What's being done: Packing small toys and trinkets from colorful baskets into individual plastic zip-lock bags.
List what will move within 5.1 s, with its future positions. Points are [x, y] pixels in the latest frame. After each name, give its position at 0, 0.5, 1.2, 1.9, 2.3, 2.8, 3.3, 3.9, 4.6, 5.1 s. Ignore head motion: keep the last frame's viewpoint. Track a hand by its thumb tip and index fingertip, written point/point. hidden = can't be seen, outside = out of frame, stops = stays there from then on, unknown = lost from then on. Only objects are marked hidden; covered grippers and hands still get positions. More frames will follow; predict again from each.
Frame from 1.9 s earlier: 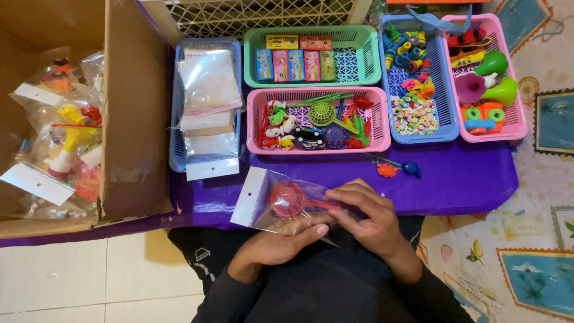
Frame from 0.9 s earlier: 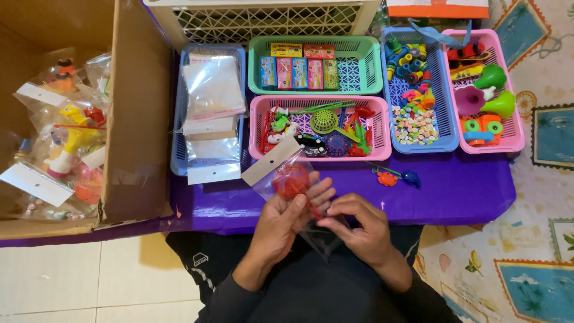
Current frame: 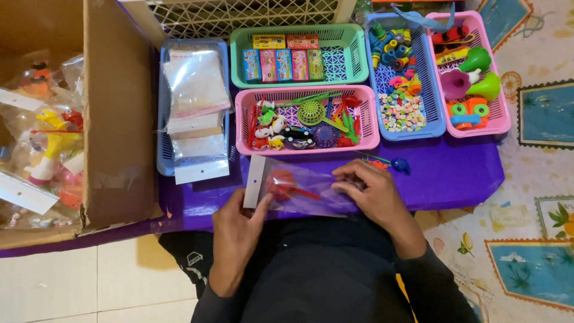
clear plastic bag with white header: [300, 188] [309, 193] [303, 190] [303, 190] [303, 190] [303, 190] [303, 190] [310, 195] [299, 193] [305, 195]
green toy fishing rod: [374, 158] [372, 156] [379, 156] [337, 183] [314, 188] [318, 195] [318, 196] [340, 193] [309, 181] [310, 184]
left hand: [270, 197]/[261, 194] [287, 205]/[273, 194] [292, 200]/[288, 185] [312, 193]/[311, 183] [309, 196]/[304, 181] [309, 194]/[309, 187] [314, 198]/[310, 182] [283, 204]/[279, 172] [284, 206]/[279, 171] [288, 207]/[284, 173]
right hand: [333, 186]/[335, 176] [385, 160]/[382, 149] [395, 160]/[393, 156] [328, 189]/[324, 184] [344, 183]/[337, 181] [335, 197]/[332, 179] [348, 198]/[351, 190] [367, 201]/[366, 196] [337, 186]/[334, 186] [348, 191]/[339, 183]

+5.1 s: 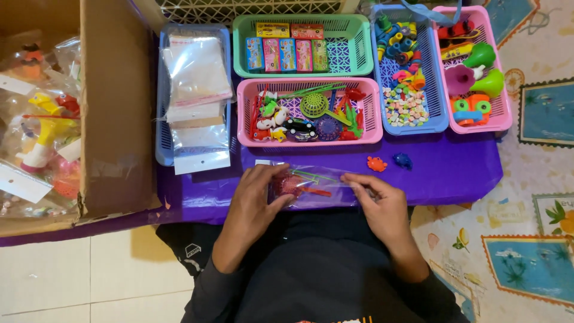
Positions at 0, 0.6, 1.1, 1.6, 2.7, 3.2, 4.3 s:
clear plastic bag with white header: [309, 187] [308, 186] [307, 186] [307, 185] [321, 177] stops
green toy fishing rod: [314, 176] [312, 175] [307, 171] [304, 169] hidden [301, 169] [301, 169]
orange toy crab: [377, 164] [377, 164] [377, 164] [377, 164] [381, 162] [353, 208] [334, 196]
left hand: [291, 198]/[288, 164] [291, 198]/[287, 165] [291, 198]/[287, 162] [292, 198]/[289, 163] [323, 187]/[324, 165] [341, 209]/[343, 205] [342, 207]/[339, 189]
right hand: [352, 184]/[343, 176] [361, 185]/[345, 174] [359, 182]/[341, 172] [361, 191]/[339, 166] [384, 166]/[387, 150] [349, 214]/[357, 192] [348, 208]/[348, 201]

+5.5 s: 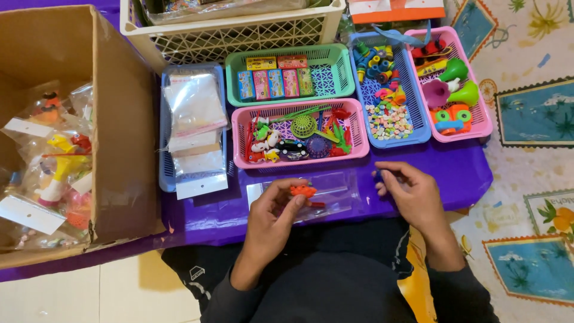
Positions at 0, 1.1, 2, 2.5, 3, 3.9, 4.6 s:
clear plastic bag with white header: [305, 196] [305, 196] [305, 196] [297, 201] [295, 201] [295, 192] [295, 192]
orange toy crab: [302, 191] [306, 198] [258, 190] [269, 195] [272, 194] [304, 203] [305, 204]
dark blue toy fish: [378, 175] [338, 198] [357, 187] [331, 196] [311, 197] [303, 191] [303, 191]
left hand: [303, 197]/[305, 180] [308, 202]/[307, 185] [262, 194]/[260, 180] [273, 200]/[268, 183] [276, 200]/[269, 184] [307, 212]/[298, 185] [300, 204]/[290, 187]
right hand: [383, 174]/[374, 163] [337, 203]/[346, 190] [362, 194]/[362, 174] [342, 194]/[337, 186] [345, 189]/[328, 183] [313, 211]/[310, 190] [308, 212]/[307, 197]

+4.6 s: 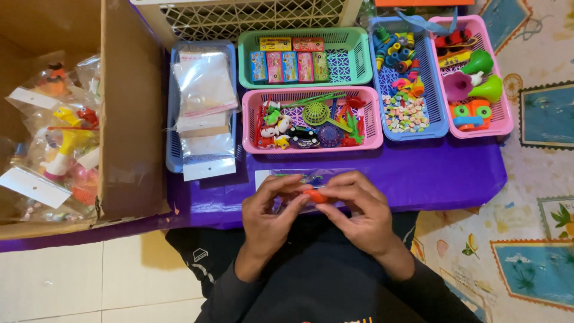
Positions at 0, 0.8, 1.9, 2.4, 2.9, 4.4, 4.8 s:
clear plastic bag with white header: [307, 182] [316, 189] [315, 193] [328, 184] [321, 189] [318, 200] [303, 199]
red toy strainer: hidden [296, 193] [301, 195] [326, 204] [322, 210] [319, 218] [306, 217]
green toy fishing rod: [287, 176] hidden [308, 190] [301, 202] hidden hidden hidden
orange toy crab: [316, 195] [351, 191] [329, 193] [333, 197] [332, 200] [326, 214] [314, 213]
dark blue toy fish: [313, 179] [313, 179] [311, 195] [312, 197] [311, 200] [309, 211] [296, 211]
left hand: [311, 195]/[302, 176] [304, 208]/[299, 176] [319, 221]/[311, 160] [330, 215]/[323, 187] [298, 180]/[300, 176] [304, 179]/[305, 171] [289, 180]/[288, 170]
right hand: [319, 204]/[320, 188] [358, 190]/[359, 181] [348, 209]/[329, 208] [341, 196]/[349, 179] [342, 187]/[342, 190] [343, 180]/[339, 185] [329, 179]/[326, 185]

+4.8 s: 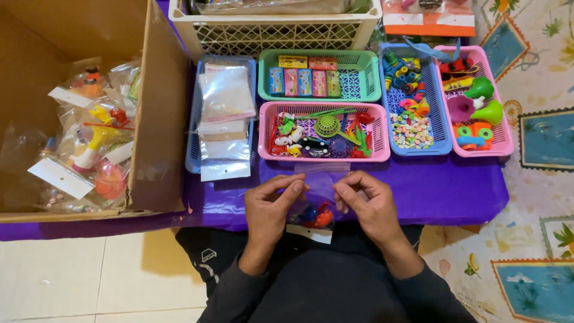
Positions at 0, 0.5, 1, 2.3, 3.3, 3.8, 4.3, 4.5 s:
clear plastic bag with white header: [316, 202] [315, 203] [323, 207] [323, 208] [299, 199] [294, 194] stops
red toy strainer: [317, 219] hidden hidden hidden [299, 211] [290, 211] stops
orange toy crab: [325, 216] [311, 216] hidden hidden [309, 201] [299, 202] stops
dark blue toy fish: [308, 214] hidden hidden hidden [295, 202] [284, 198] stops
thin adhesive backing strip: hidden hidden hidden hidden [356, 125] [389, 24] stops
left hand: [303, 182]/[303, 174] [312, 193]/[313, 184] [322, 199]/[323, 190] [326, 201]/[329, 194] [283, 168]/[274, 147] [279, 171]/[262, 149] [284, 172]/[269, 150] [285, 173]/[270, 152]
right hand: [340, 185]/[337, 191] [333, 208]/[336, 200] [330, 195]/[328, 188] [335, 187]/[333, 189] [377, 105]/[377, 106] [395, 15]/[394, 23] [384, 2]/[384, 10] [386, 7]/[386, 16]

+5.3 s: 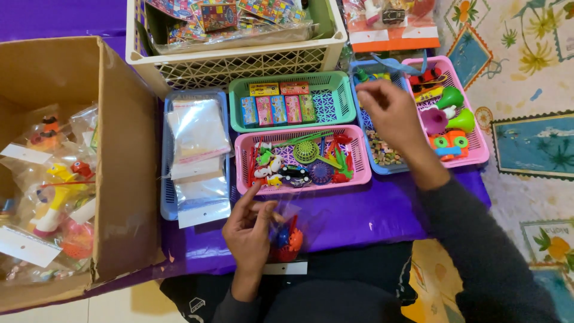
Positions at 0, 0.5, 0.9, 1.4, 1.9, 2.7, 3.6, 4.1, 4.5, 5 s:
clear plastic bag with white header: [289, 233] [297, 236] [313, 240] [327, 251] [323, 243] [321, 245] [324, 250] [325, 251] [328, 256] [327, 257]
red toy strainer: [285, 250] [295, 252] [311, 256] [327, 271] [327, 271] [326, 269] [328, 271] [329, 270] [330, 275] [331, 276]
green toy fishing rod: hidden hidden [294, 256] [312, 268] [309, 265] [308, 264] [310, 266] [311, 261] [311, 272] [311, 285]
orange toy crab: [296, 240] [305, 242] [319, 243] [337, 257] [334, 255] [332, 251] [334, 253] [336, 253] [336, 256] [336, 258]
dark blue toy fish: [283, 237] [291, 242] [302, 242] [323, 255] [320, 253] [319, 252] [321, 254] [322, 252] hidden hidden
left hand: [272, 203]/[258, 183] [273, 201]/[261, 180] [294, 211]/[293, 198] [314, 225]/[312, 217] [303, 216]/[301, 211] [299, 211]/[295, 208] [297, 213]/[300, 210] [295, 215]/[295, 201] [335, 254]/[333, 229] [332, 252]/[333, 234]
right hand: [360, 95]/[356, 89] [315, 211]/[308, 205] [329, 204]/[321, 202] [349, 222]/[345, 213] [336, 216]/[334, 207] [331, 206]/[328, 199] [340, 203]/[335, 197] [341, 205]/[336, 199] [340, 206]/[334, 198] [341, 219]/[334, 200]

